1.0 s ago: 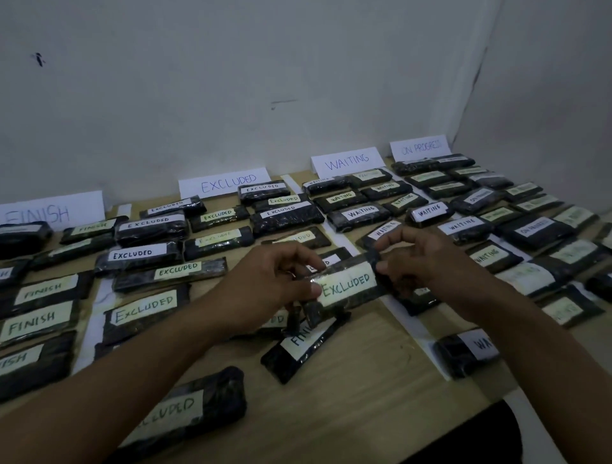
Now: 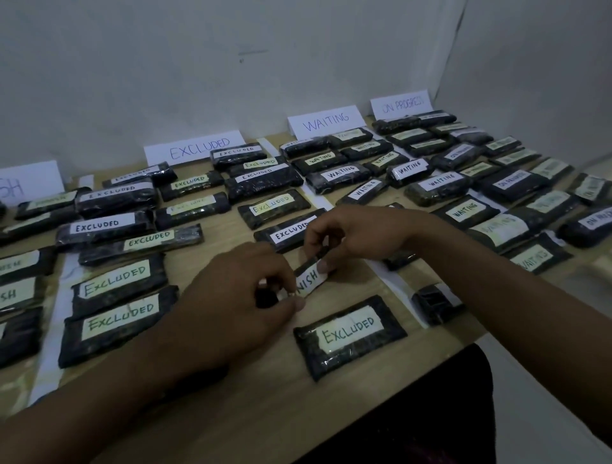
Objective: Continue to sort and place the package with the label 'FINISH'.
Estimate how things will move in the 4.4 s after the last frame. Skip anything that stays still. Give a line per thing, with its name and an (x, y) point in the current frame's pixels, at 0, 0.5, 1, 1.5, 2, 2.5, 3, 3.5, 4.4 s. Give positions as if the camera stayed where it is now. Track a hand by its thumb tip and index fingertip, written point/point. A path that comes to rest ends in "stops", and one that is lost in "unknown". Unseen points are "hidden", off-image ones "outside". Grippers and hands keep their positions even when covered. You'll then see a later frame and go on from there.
black package labeled FINISH: (305, 281) (257, 221) outside outside outside outside hidden hidden hidden
small black package labeled EXCLUDED: (120, 322) (120, 322) (120, 322) (120, 322) (120, 322) (120, 322) (120, 322) (120, 322) (186, 302)
left hand: (307, 301)/(294, 293) (216, 231)/(219, 221) outside outside outside (142, 288)/(146, 271) (195, 295)/(213, 272) (160, 250)/(161, 225) (192, 308)/(201, 271)
right hand: (317, 269)/(307, 260) (317, 199)/(312, 197) (29, 385)/(36, 313) outside (20, 393)/outside (264, 272)/(234, 255) (296, 286)/(279, 264) (270, 254)/(252, 236) (299, 242)/(282, 247)

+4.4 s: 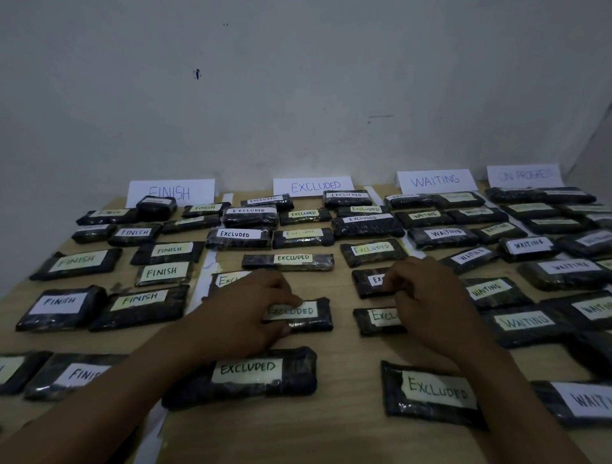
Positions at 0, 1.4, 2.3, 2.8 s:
small black package labeled EXCLUDED: (292, 315) (313, 300) (317, 300) (311, 314)
left hand: (296, 322)/(308, 292) (260, 285)/(261, 270) (313, 323)/(302, 293) (308, 396)/(310, 350)
right hand: (399, 291)/(383, 291) (305, 261)/(309, 248) (322, 259)/(313, 245) (390, 332)/(370, 307)

